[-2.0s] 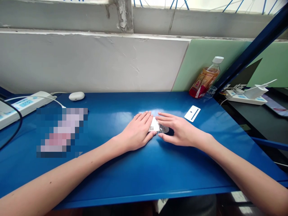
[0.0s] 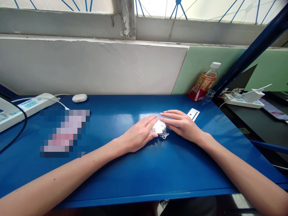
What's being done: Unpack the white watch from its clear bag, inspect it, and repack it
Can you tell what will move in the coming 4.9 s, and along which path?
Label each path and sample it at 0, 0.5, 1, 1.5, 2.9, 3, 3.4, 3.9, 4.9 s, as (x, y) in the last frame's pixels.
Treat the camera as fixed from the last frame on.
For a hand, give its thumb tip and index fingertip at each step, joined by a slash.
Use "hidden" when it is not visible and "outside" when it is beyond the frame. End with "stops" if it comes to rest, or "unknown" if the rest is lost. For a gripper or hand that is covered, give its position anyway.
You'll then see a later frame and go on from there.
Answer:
white wristwatch: hidden (165, 120) (161, 128) (157, 126) stops
clear plastic bag with white insert: (159, 128) (161, 123) (162, 135) (158, 130) stops
left hand: (157, 134)/(160, 120) (151, 131)/(152, 107) (161, 150)/(163, 120) (159, 141)/(156, 117) (159, 141)/(155, 115) (159, 141)/(155, 115) (157, 143)/(155, 116) unknown
right hand: (167, 123)/(159, 122) (174, 114)/(171, 115) (165, 120)/(162, 118) (164, 143)/(159, 115) (164, 142)/(161, 115) (164, 143)/(161, 115) (164, 144)/(160, 116) (165, 144)/(160, 116) (165, 137)/(161, 116)

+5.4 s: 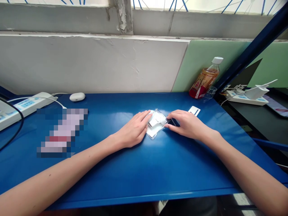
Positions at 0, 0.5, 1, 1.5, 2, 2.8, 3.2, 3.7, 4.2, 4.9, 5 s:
left hand: (147, 126)/(154, 115) (154, 132)/(153, 115) (154, 132)/(150, 114) (153, 135)/(148, 115) (153, 138)/(148, 118) (153, 137)/(149, 118) (151, 136)/(148, 119) (152, 136)/(153, 116) (152, 136)/(153, 116) (150, 126)/(151, 116) (148, 124)/(151, 115)
right hand: (166, 126)/(167, 122) (165, 128)/(162, 113) (166, 130)/(161, 114) (166, 133)/(163, 115) (168, 136)/(164, 115) (169, 138)/(164, 115) (170, 138)/(164, 113) (169, 135)/(162, 115) (164, 138)/(160, 114) (168, 124)/(163, 120) (170, 122)/(165, 119)

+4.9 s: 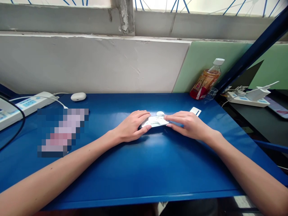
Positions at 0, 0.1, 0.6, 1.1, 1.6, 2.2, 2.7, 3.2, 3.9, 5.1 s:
clear plastic bag with white insert: (155, 121) (155, 120) (159, 127) stops
left hand: (150, 126)/(152, 116) (149, 125)/(152, 116) (154, 137)/(157, 113) (154, 137)/(155, 117) (156, 138)/(153, 115) (155, 139)/(152, 116) (155, 139)/(152, 119) (156, 138)/(155, 119) stops
right hand: (169, 125)/(164, 121) (171, 122)/(166, 120) (169, 117)/(169, 119) (167, 136)/(160, 119) (168, 140)/(161, 119) (168, 140)/(163, 118) (170, 141)/(165, 119) (164, 142)/(161, 122) (165, 133)/(162, 115) (169, 127)/(159, 121)

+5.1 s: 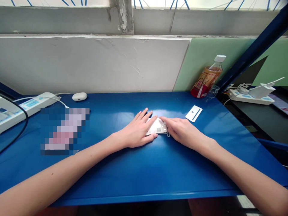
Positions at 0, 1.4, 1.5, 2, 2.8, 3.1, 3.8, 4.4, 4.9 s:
white wristwatch: hidden hidden hidden (166, 126) (168, 125) (167, 126) (171, 126) (170, 117) (180, 98)
right hand: (169, 125)/(160, 120) (164, 128)/(161, 122) (164, 128)/(160, 123) (168, 129)/(164, 125) (172, 129)/(167, 119) (168, 131)/(163, 123) (169, 131)/(165, 123) (175, 118)/(171, 115) (186, 106)/(182, 103)

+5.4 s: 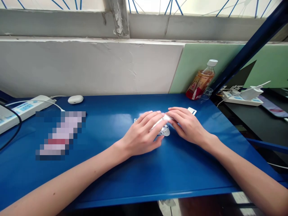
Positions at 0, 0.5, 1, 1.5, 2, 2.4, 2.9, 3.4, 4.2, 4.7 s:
white wristwatch: (164, 120) (168, 123) (164, 119) (154, 112) (154, 112) (155, 110) (155, 109) (155, 109) (157, 108) (158, 109)
left hand: (161, 136)/(169, 122) (161, 126)/(163, 130) (170, 125)/(178, 134) (161, 117)/(169, 123) (158, 118)/(169, 125) (159, 116)/(169, 125) (159, 117)/(169, 125) (159, 116)/(169, 124) (160, 115)/(171, 125) (162, 116)/(173, 127)
right hand: (169, 121)/(164, 117) (169, 128)/(164, 121) (168, 97)/(147, 102) (154, 94)/(140, 99) (153, 95)/(140, 103) (158, 88)/(142, 98) (159, 87)/(142, 100) (158, 89)/(142, 99) (158, 88)/(143, 96) (154, 94)/(144, 97)

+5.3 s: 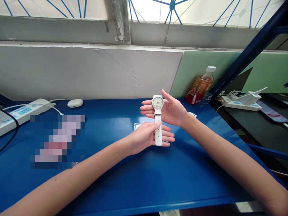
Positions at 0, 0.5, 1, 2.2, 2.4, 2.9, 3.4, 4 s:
left hand: (161, 122)/(171, 131) (161, 122)/(171, 130) (160, 122)/(170, 130) (163, 121)/(168, 124) (162, 120)/(168, 124) (164, 126)/(174, 132) stops

